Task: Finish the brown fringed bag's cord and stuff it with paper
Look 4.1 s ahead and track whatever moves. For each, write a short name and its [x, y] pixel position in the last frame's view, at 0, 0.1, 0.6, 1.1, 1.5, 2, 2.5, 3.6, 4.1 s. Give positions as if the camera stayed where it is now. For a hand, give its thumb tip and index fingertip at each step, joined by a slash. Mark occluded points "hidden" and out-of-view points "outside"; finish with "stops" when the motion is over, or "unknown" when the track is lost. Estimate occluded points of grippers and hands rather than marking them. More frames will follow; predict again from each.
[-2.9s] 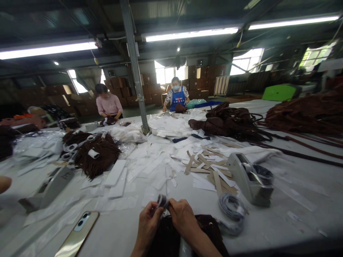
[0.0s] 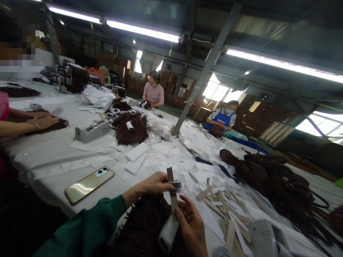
small wrapped cord coil: [175, 186] [171, 188] [171, 199] [171, 201] [172, 204] [172, 204] [170, 206] [172, 207] [169, 205]
brown cardboard strip: [172, 189] [169, 193] [172, 193] [173, 192] [173, 199] [173, 197] [172, 196] [173, 204] hidden
left hand: [174, 190]/[178, 189] [170, 191]/[175, 191] [172, 203]/[173, 204] [170, 206]/[172, 205] [167, 210]/[166, 210] [170, 210]/[166, 211] [162, 208]/[166, 212] [166, 210]/[166, 214] [164, 205]/[163, 209]
right hand: [176, 207]/[179, 195] [171, 213]/[173, 200] [173, 195]/[171, 195] [172, 196]/[172, 198] [175, 199]/[172, 195] [174, 202]/[172, 194] [174, 199]/[173, 203] [174, 202]/[173, 209] [172, 201]/[170, 206]

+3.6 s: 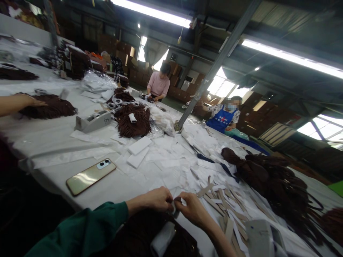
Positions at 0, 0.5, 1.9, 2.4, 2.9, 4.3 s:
small wrapped cord coil: [176, 205] [172, 203] [172, 193] [167, 185] [173, 191] [179, 212]
left hand: [169, 208]/[169, 212] [167, 202]/[165, 207] [172, 189]/[166, 197] [168, 184]/[163, 191] [173, 193]/[166, 200] [178, 207]/[179, 213]
right hand: [178, 201]/[176, 208] [176, 199]/[173, 204] [170, 202]/[166, 207] unknown

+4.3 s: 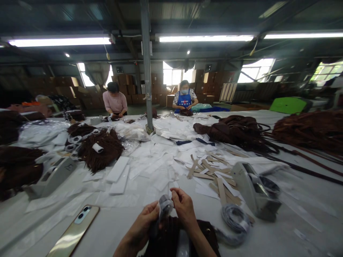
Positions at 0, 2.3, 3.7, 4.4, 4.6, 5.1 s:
small wrapped cord coil: [166, 205] hidden [164, 203] [164, 205] [166, 201] [158, 201]
piece of clear tape: hidden [271, 211] [164, 206] [164, 204] [165, 199] hidden
right hand: [172, 188]/[168, 191] [277, 217]/[276, 225] [165, 210]/[161, 210] [166, 208]/[161, 200] [166, 207]/[163, 188] [161, 207]/[160, 195]

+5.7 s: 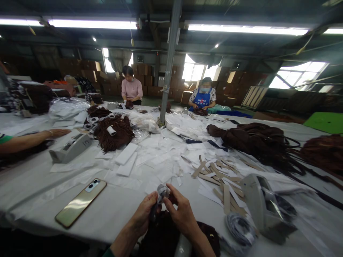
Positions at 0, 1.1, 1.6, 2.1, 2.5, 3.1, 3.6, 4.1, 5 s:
small wrapped cord coil: [163, 192] [158, 187] [163, 192] [158, 188] [160, 190] [163, 195] [167, 196] [167, 200] hidden
left hand: [159, 191]/[163, 198] [161, 192]/[160, 198] [164, 195]/[166, 196] [161, 193]/[162, 200] [163, 196]/[162, 199] [164, 191]/[168, 198] [167, 191]/[169, 198] [170, 192]/[170, 197] [169, 202]/[167, 186]
right hand: [166, 198]/[165, 184] [165, 197]/[160, 195] [166, 198]/[166, 197] [171, 200]/[169, 195] [168, 200]/[164, 197] [181, 192]/[174, 187] [168, 199]/[170, 187] [167, 209]/[168, 194] unknown

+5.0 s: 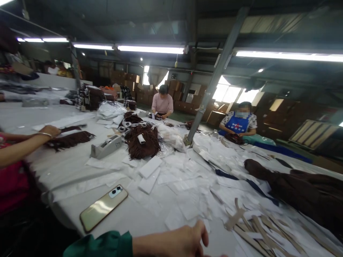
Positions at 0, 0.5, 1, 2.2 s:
small wrapped cord coil: hidden hidden [197, 207] [161, 201]

